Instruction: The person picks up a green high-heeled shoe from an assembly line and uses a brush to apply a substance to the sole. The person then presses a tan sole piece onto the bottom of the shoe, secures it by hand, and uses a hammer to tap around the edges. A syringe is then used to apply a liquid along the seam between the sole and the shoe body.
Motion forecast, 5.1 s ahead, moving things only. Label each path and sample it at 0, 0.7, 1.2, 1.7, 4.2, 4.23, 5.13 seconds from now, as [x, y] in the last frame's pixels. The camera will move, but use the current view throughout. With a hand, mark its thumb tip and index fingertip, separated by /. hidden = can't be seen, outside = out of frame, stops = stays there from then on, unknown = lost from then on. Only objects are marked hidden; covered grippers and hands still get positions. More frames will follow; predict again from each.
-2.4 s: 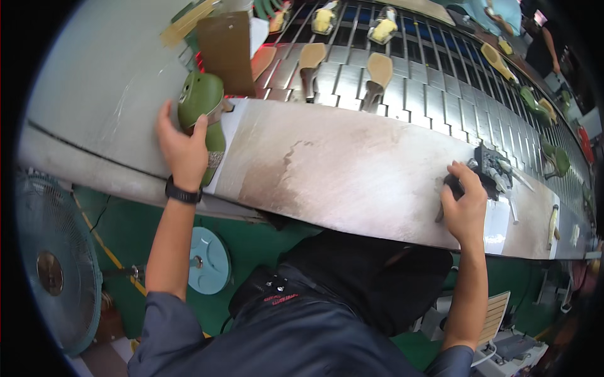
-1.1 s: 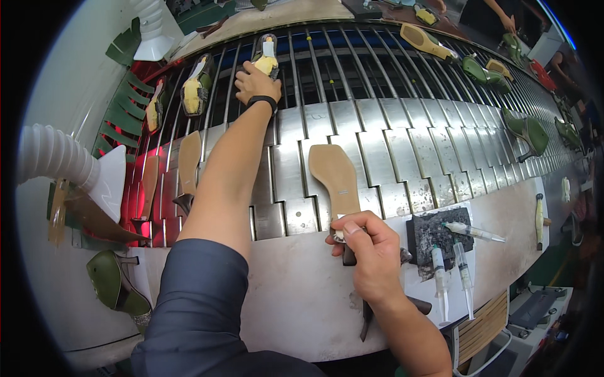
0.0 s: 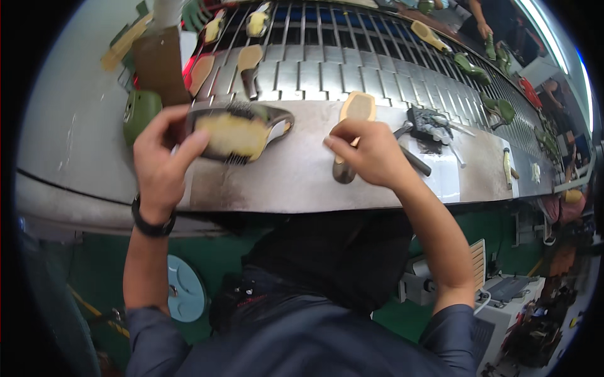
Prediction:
green high-heeled shoe with glitter strap: [238, 133] [264, 123] [278, 133] [246, 189] [293, 152] [290, 154] [251, 172]
tan sole with metallic heel: [354, 127] [343, 131] [347, 227] [310, 206] [348, 162] [348, 164] [254, 218]
left hand: [201, 131]/[194, 111] [257, 59]/[274, 41] [270, 75]/[293, 49] [238, 104]/[344, 115] [333, 113]/[367, 74] [330, 120]/[364, 78] [242, 167]/[239, 153]
right hand: [327, 139]/[334, 134] [337, 155]/[349, 146] [347, 237]/[340, 232] [316, 223]/[294, 213] [374, 161]/[342, 171] [373, 161]/[343, 170] [266, 238]/[280, 238]

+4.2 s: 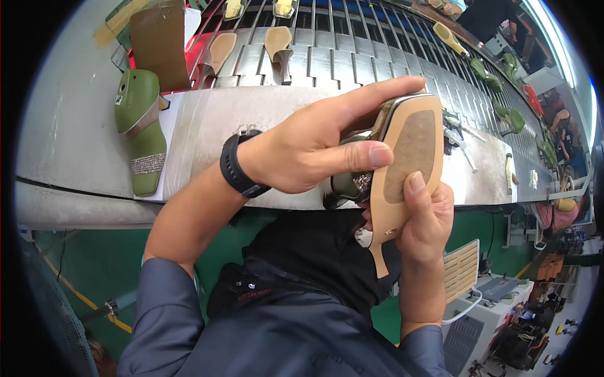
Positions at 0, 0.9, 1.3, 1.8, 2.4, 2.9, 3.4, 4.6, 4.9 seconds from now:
green high-heeled shoe with glitter strap: [364, 170] [311, 188] [311, 189] [319, 160] [309, 141] [366, 178] [314, 174] [307, 169] [322, 172]
tan sole with metallic heel: [402, 176] [295, 229] [284, 223] [349, 151] [335, 139] [375, 161] [338, 179] [328, 175] [347, 175]
left hand: [401, 133]/[421, 86] [294, 174]/[286, 155] [299, 174]/[278, 149] [378, 46]/[387, 49] [362, 40]/[380, 43] [282, 80]/[323, 101] [332, 80]/[348, 112] [342, 104]/[345, 112] [357, 88]/[359, 105]
right hand: [416, 171]/[380, 175] [301, 247]/[313, 246] [296, 238]/[315, 245] [362, 165]/[342, 173] [347, 157]/[343, 166] [455, 161]/[437, 149] [356, 169]/[374, 127] [346, 136]/[347, 120] [359, 122]/[369, 114]

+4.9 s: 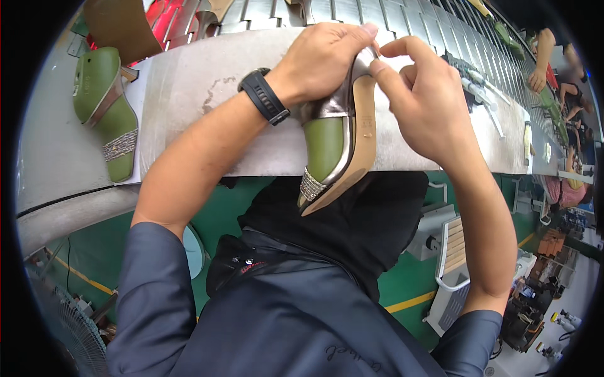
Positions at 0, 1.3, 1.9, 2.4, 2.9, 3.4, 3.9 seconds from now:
green high-heeled shoe with glitter strap: [330, 132] [333, 137] [318, 108] [324, 113] [324, 114] [327, 113] [338, 116]
tan sole with metallic heel: [362, 137] [368, 141] [345, 111] [337, 132] [332, 134] [328, 133] [346, 134]
left hand: [376, 27]/[377, 49] [381, 45]/[374, 53] [292, 141]/[275, 75] [314, 156]/[324, 100] [319, 150]/[329, 104] [316, 150]/[326, 110] [313, 161]/[343, 101]
right hand: [380, 69]/[391, 60] [355, 99]/[358, 79] [350, 116]/[362, 71] [334, 142]/[337, 86] [325, 143]/[334, 86] [332, 140]/[336, 98] [343, 143]/[346, 87]

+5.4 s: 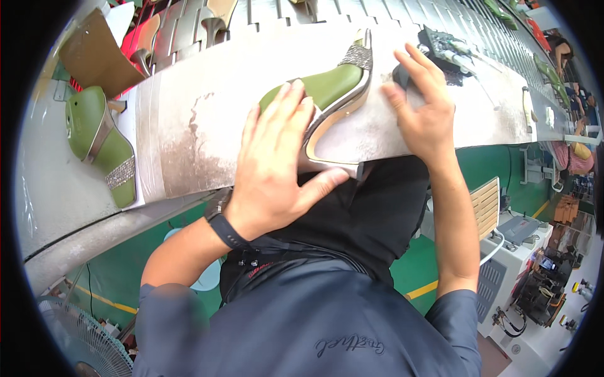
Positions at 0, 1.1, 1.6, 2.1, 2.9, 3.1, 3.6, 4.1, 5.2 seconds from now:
green high-heeled shoe with glitter strap: [323, 92] [329, 111] [326, 111] [324, 110] [338, 107] [337, 101] [340, 100] [348, 110] [347, 113]
tan sole with metallic heel: [342, 113] [351, 127] [351, 123] [351, 123] [356, 122] [355, 122] [357, 113] [361, 124] [357, 123]
dark cobbler's hammer: [403, 75] [426, 122] [429, 114] [429, 112] [430, 112] [435, 108] [435, 82] [422, 46] [434, 100]
left hand: [332, 167]/[311, 90] [361, 93]/[348, 68] [360, 98]/[343, 66] [360, 100]/[341, 69] [365, 96]/[357, 66] [362, 96]/[352, 64] [363, 147]/[357, 49] [359, 148]/[363, 49] [354, 136]/[357, 53]
right hand: [377, 90]/[390, 51] [421, 127]/[400, 106] [415, 127]/[397, 105] [415, 127]/[397, 105] [416, 126]/[397, 105] [416, 130]/[401, 104] [413, 104]/[398, 92] [417, 63]/[405, 62] [403, 97]/[401, 77]

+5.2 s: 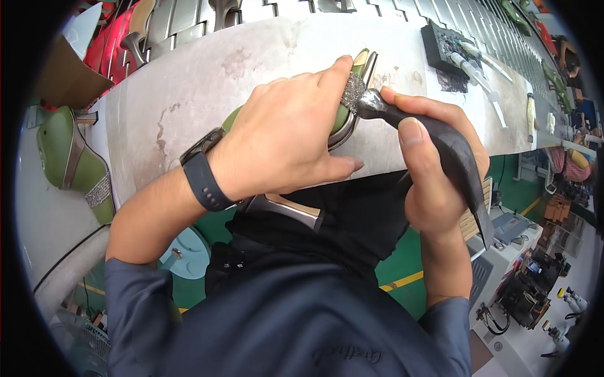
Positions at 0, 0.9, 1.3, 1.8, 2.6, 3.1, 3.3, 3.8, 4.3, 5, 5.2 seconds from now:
green high-heeled shoe with glitter strap: [332, 127] [336, 129] [335, 123] [304, 126] [300, 130] [302, 83] [311, 130] [284, 163] [263, 164] [261, 158] [258, 160]
tan sole with metallic heel: [343, 139] [346, 145] [357, 134] [319, 153] [317, 148] [336, 103] [356, 142] [405, 217] [303, 169] [301, 162] [298, 162]
dark cobbler's hammer: [437, 139] [442, 83] [379, 202] [345, 215] [321, 234] [431, 160] [439, 174] [503, 349] [377, 227] [370, 235] [368, 239]
left hand: [339, 152]/[348, 56] [339, 157]/[347, 60] [340, 152]/[350, 62] [295, 122]/[301, 87] [294, 112]/[297, 84] [313, 116]/outside [368, 195]/outside [397, 191]/[477, 140] [320, 223]/[286, 205] [297, 206]/[295, 207] [297, 207]/[294, 210]
right hand: [399, 122]/[400, 95] [428, 67]/[402, 60] [348, 194]/[369, 160] [322, 198]/[338, 172] [294, 214]/[294, 192] [411, 137]/[411, 123] [429, 162]/[430, 133] outside/[513, 287] [365, 224]/[356, 202] [355, 243]/[351, 215] [344, 249]/[341, 218]

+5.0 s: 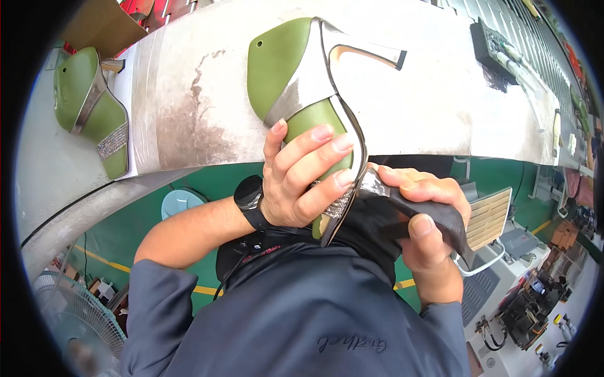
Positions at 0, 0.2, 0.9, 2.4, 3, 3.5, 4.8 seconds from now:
green high-heeled shoe with glitter strap: [310, 115] [306, 116] [311, 115] [323, 124] [311, 116] [310, 111] [334, 231]
tan sole with metallic heel: [354, 124] [351, 124] [359, 124] [367, 129] [360, 132] [355, 122] [289, 244]
dark cobbler's hammer: [425, 209] [420, 210] [403, 224] [356, 12] [423, 51] [440, 252] [430, 138]
left hand: [341, 174]/[344, 171] [340, 175]/[344, 174] [345, 181]/[348, 173] [352, 201]/[360, 192] [349, 182]/[343, 171] [350, 169]/[340, 153] [174, 163]/[272, 128]
right hand: [408, 217]/[406, 185] [399, 221]/[403, 183] [389, 240]/[399, 201] [384, 50]/[378, 61] [378, 54]/[372, 74] [405, 214]/[401, 179] [384, 276]/[375, 210]

